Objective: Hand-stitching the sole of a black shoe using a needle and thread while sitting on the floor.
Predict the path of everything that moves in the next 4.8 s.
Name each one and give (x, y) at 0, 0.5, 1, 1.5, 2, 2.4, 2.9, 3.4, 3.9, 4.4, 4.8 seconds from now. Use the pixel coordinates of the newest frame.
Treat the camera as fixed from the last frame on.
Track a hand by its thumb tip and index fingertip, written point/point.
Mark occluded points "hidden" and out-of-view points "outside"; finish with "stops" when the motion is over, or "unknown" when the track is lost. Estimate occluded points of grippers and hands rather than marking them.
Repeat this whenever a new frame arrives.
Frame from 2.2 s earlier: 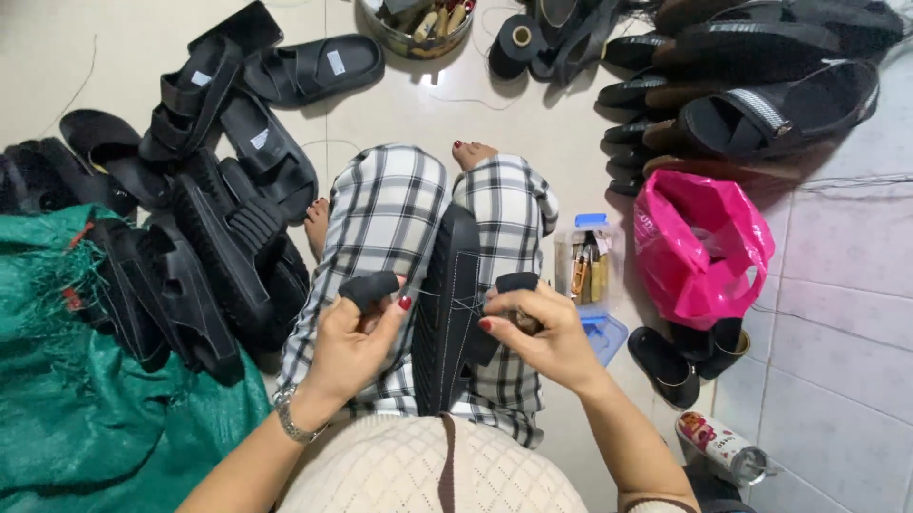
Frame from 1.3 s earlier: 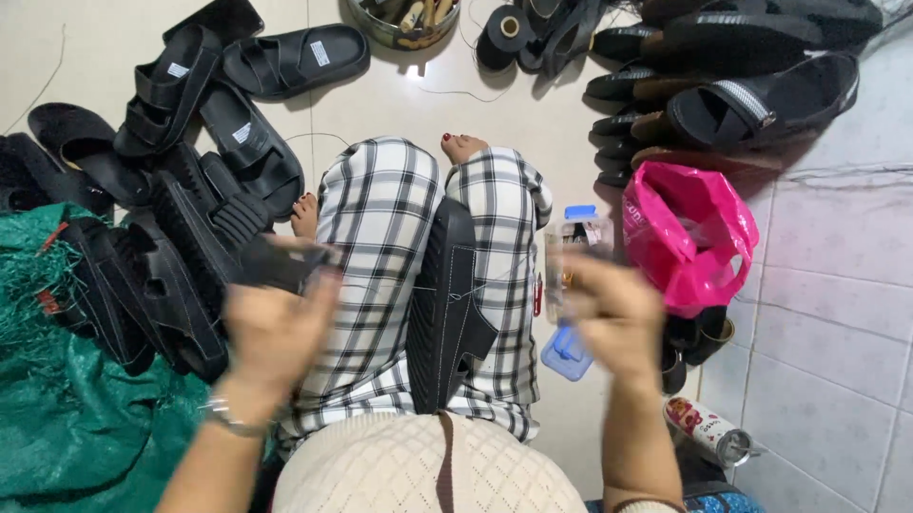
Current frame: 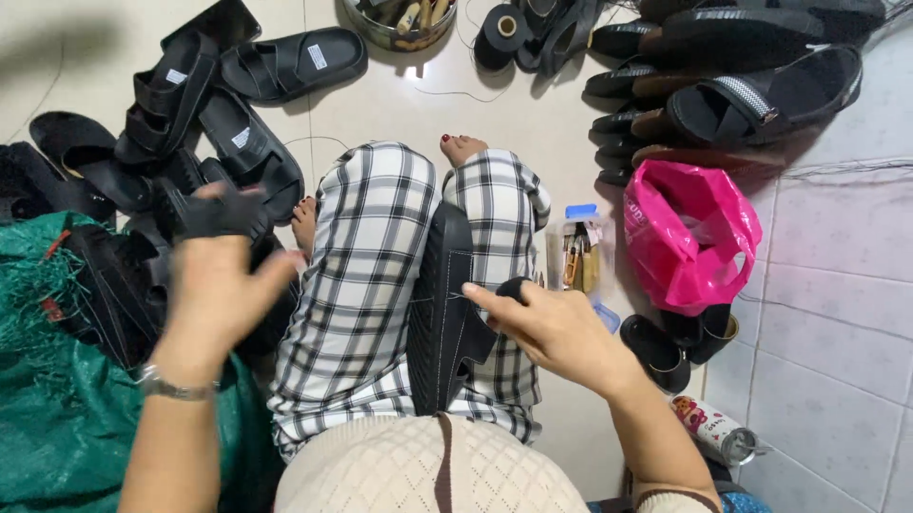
wooden-handled stitching awl: (499, 299) (497, 294) (486, 297) (474, 295) (478, 301) (521, 326) (507, 332) (484, 311) (517, 303) (544, 251) (588, 221)
stitching thread: (428, 298) (424, 298) (418, 301) (414, 306) (426, 307) (453, 301) (444, 301) (451, 293) (456, 287) stops
left hand: (291, 268)/(257, 224) (422, 338)/(428, 230) (431, 349)/(438, 242) (400, 323)/(390, 315) (439, 328)/(422, 306) (431, 324)/(407, 271) (415, 319)/(389, 268) (402, 303)/(394, 301) (403, 306)/(388, 306) (423, 306)/(378, 317) (328, 316)/(303, 344)
right hand: (502, 320)/(475, 284) (500, 312)/(465, 284) (483, 313)/(453, 290) (466, 302)/(470, 293) (477, 303)/(451, 284) (494, 330)/(485, 307) (475, 335)/(475, 335) (493, 290)/(481, 281) (494, 303)/(489, 270) (510, 244)/(501, 257) (557, 222)/(558, 195)

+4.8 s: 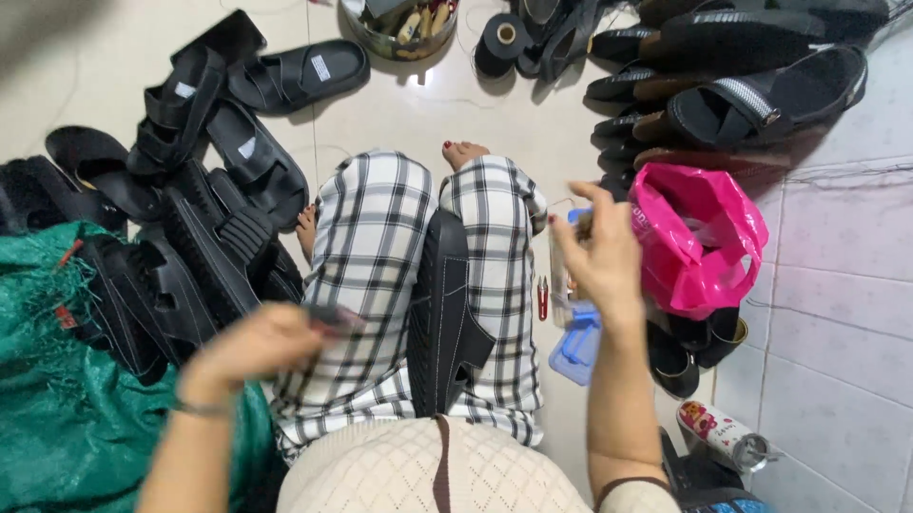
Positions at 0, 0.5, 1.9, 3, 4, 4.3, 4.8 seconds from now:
wooden-handled stitching awl: (582, 228) (496, 298) (462, 303) (511, 329) (533, 318) (548, 262) (585, 260)
stitching thread: (451, 294) (424, 301) (422, 304) (446, 300) stops
left hand: (326, 324)/(302, 352) (421, 341)/(422, 233) (403, 330)/(412, 308) (401, 315)/(402, 289) (408, 353)/(418, 357) (424, 322)/(379, 328) (250, 276)/(226, 297)
right hand: (551, 229)/(552, 202) (495, 317)/(463, 285) (464, 311)/(471, 307) (506, 326)/(493, 316) (496, 320)/(496, 327) (512, 254)/(503, 270) (577, 258)/(567, 225)

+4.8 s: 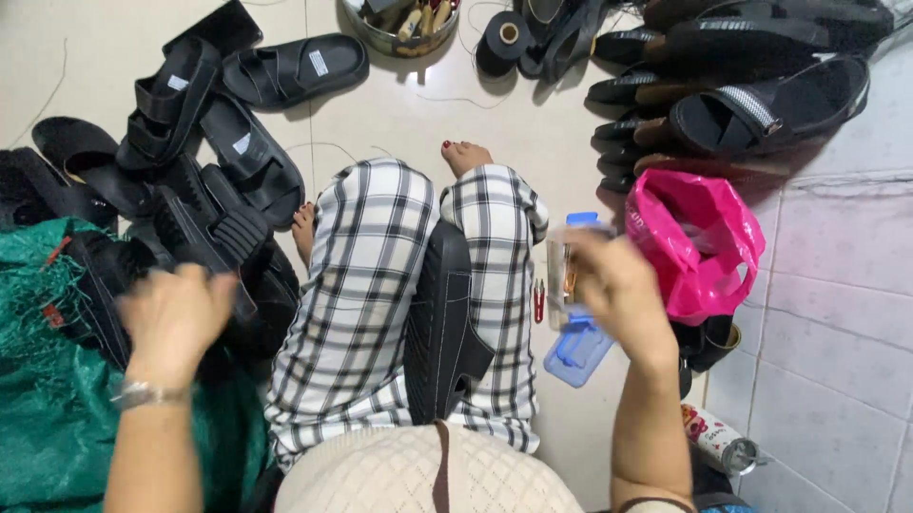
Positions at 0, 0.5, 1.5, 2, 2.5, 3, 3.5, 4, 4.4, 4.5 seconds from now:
wooden-handled stitching awl: (588, 268) (494, 298) (473, 295) (477, 299) (483, 303) (489, 311) (510, 303) (496, 296) (491, 300) (490, 301)
stitching thread: (448, 301) (426, 297) (423, 303) (434, 308) (435, 307) (436, 305) (419, 297) stops
left hand: (246, 275)/(222, 296) (422, 343)/(428, 235) (405, 319)/(394, 309) (424, 339)/(429, 318) (430, 333)/(431, 315) (429, 339)/(434, 329) (311, 283)/(277, 234) (420, 340)/(426, 235) (424, 343)/(430, 241) (425, 345)/(431, 243)
right hand: (579, 265)/(571, 232) (497, 316)/(462, 285) (468, 303)/(476, 293) (473, 304)/(460, 292) (474, 305)/(456, 287) (497, 322)/(462, 290) (511, 318)/(476, 284) (501, 319)/(462, 286) (502, 326)/(461, 284) (507, 324)/(462, 286)

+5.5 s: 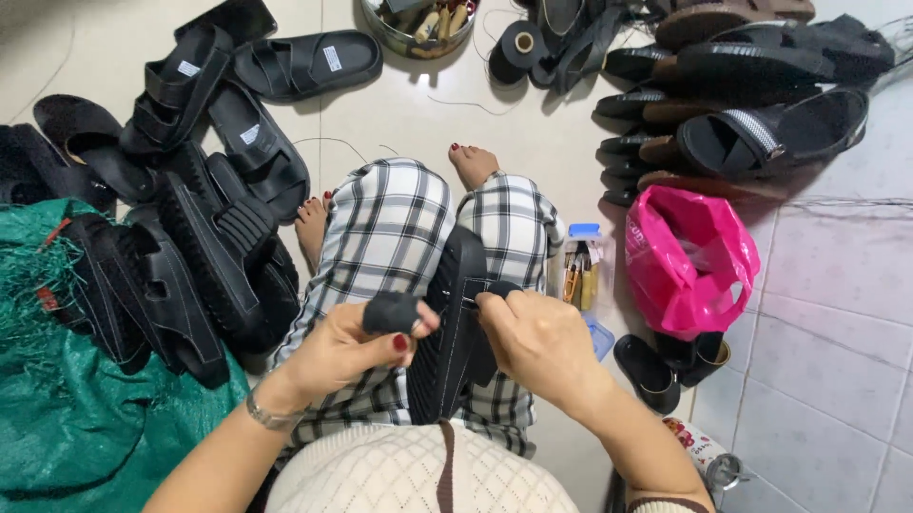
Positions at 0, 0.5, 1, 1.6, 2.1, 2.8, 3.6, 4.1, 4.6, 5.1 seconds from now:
wooden-handled stitching awl: (482, 302) (518, 327) (522, 316) (659, 301) (548, 330) (617, 236) (524, 295) (493, 297) (518, 298) (483, 294)
stitching thread: (435, 309) (443, 306) (462, 305) (466, 291) (478, 304) (463, 286) (444, 294) (429, 298) (435, 297) (423, 297)
left hand: (410, 342)/(421, 330) (430, 330)/(436, 310) (414, 314)/(419, 290) (312, 282)/(302, 282) (414, 370)/(437, 354) (327, 319)/(332, 332) (439, 339)/(451, 242) (446, 337)/(448, 244) (451, 336)/(455, 241) (445, 333)/(442, 248)
right hand: (488, 310)/(483, 301) (523, 336)/(487, 301) (485, 309)/(484, 302) (634, 274)/(637, 261) (516, 333)/(510, 328) (577, 249)/(589, 209) (520, 315)/(486, 283) (498, 319)/(473, 280) (510, 306)/(498, 284) (493, 307)/(477, 287)

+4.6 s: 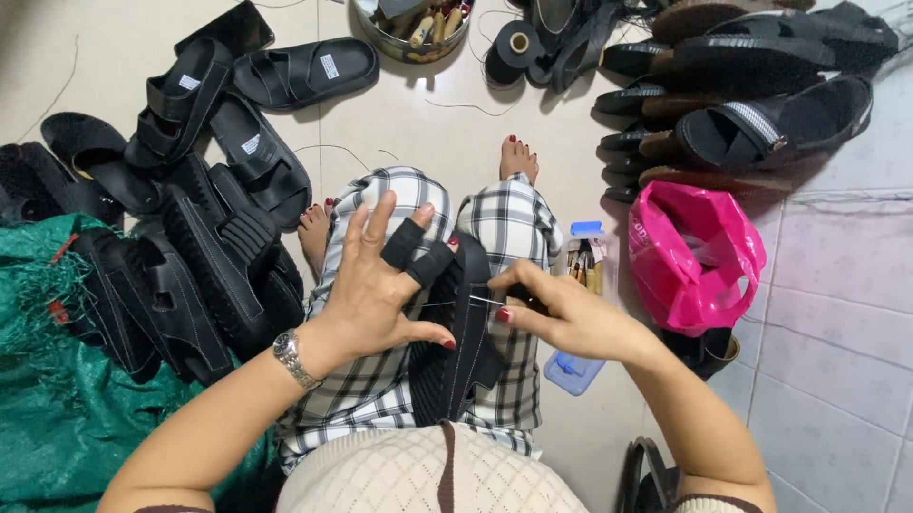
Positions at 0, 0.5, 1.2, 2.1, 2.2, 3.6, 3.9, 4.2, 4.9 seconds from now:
wooden-handled stitching awl: (516, 304) (481, 300) (485, 312) (530, 309) (532, 311) (560, 307) (552, 271) (604, 247) (511, 295)
stitching thread: (434, 304) (422, 304) (441, 310) (473, 299) (474, 297) (470, 297) (470, 286) (462, 286) (436, 290)
left hand: (451, 343)/(453, 248) (445, 340)/(440, 255) (428, 336)/(432, 319) (414, 314)/(418, 291) (415, 315)/(418, 293) (441, 355)/(447, 342) (438, 330)/(394, 349) (315, 300)/(308, 327) (438, 334)/(446, 239)
right hand: (508, 312)/(496, 290) (492, 313)/(476, 294) (500, 321)/(470, 303) (504, 312)/(509, 291) (523, 309)/(518, 295) (521, 314)/(515, 326) (516, 260)/(513, 275) (576, 266)/(570, 232) (510, 312)/(477, 278)

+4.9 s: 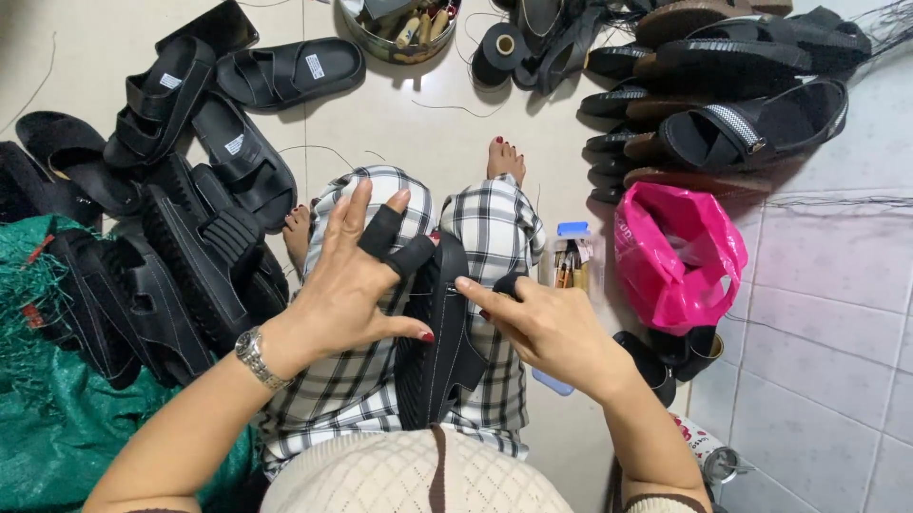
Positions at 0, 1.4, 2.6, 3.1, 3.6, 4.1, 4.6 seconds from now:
wooden-handled stitching awl: (496, 296) (470, 298) (544, 318) (494, 328) (581, 295) (563, 273) (589, 233)
stitching thread: (422, 292) (431, 296) (451, 292) (454, 292) (455, 285) (456, 299) (452, 287)
left hand: (425, 335)/(431, 241) (406, 322)/(421, 308) (409, 307)/(408, 281) (411, 310)/(412, 292) (320, 282)/(307, 279) (431, 323)/(417, 309) (328, 319)/(309, 350)
right hand: (496, 313)/(463, 280) (472, 309)/(472, 295) (496, 349)/(503, 322) (510, 315)/(497, 288) (567, 286)/(572, 250) (534, 290)/(532, 292) (557, 234)/(562, 215)

